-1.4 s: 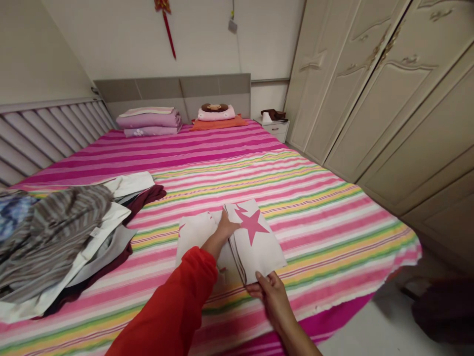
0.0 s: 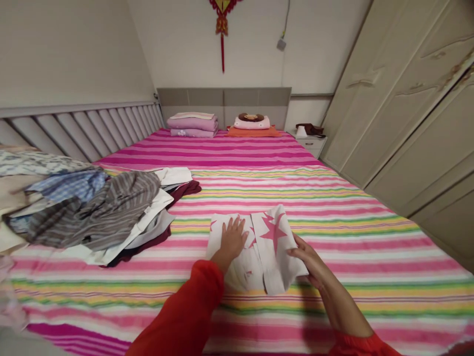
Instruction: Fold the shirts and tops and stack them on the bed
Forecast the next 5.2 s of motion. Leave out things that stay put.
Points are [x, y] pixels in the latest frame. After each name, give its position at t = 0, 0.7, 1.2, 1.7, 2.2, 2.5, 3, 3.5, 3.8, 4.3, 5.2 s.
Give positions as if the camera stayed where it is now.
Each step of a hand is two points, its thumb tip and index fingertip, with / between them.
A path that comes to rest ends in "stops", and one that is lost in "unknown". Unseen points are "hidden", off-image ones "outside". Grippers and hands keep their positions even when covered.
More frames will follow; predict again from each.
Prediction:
white top with pink stars: [255, 250] [235, 251] [230, 254] [236, 254] [244, 243] stops
left hand: [246, 232]/[245, 222] [225, 231]/[224, 234] [218, 237]/[211, 234] [225, 244]/[222, 246] [216, 249]/[213, 252] [214, 241]/[208, 248] [220, 247]/[213, 247] [236, 241]/[240, 229] [231, 246]/[232, 233] [241, 231]/[244, 222] [216, 233]/[216, 225]
right hand: [287, 251]/[280, 230] [213, 271]/[216, 238] [238, 257]/[244, 246] unknown

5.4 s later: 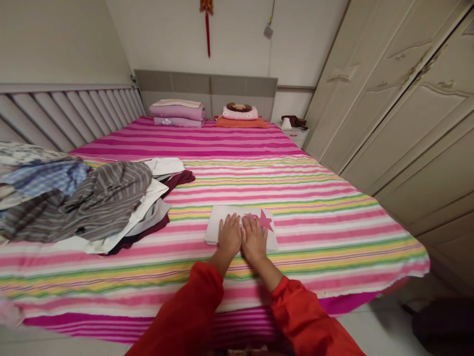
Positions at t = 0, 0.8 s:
left hand: [235, 224]/[235, 215] [193, 238]/[194, 229]
right hand: [245, 228]/[247, 217] [269, 236]/[274, 232]

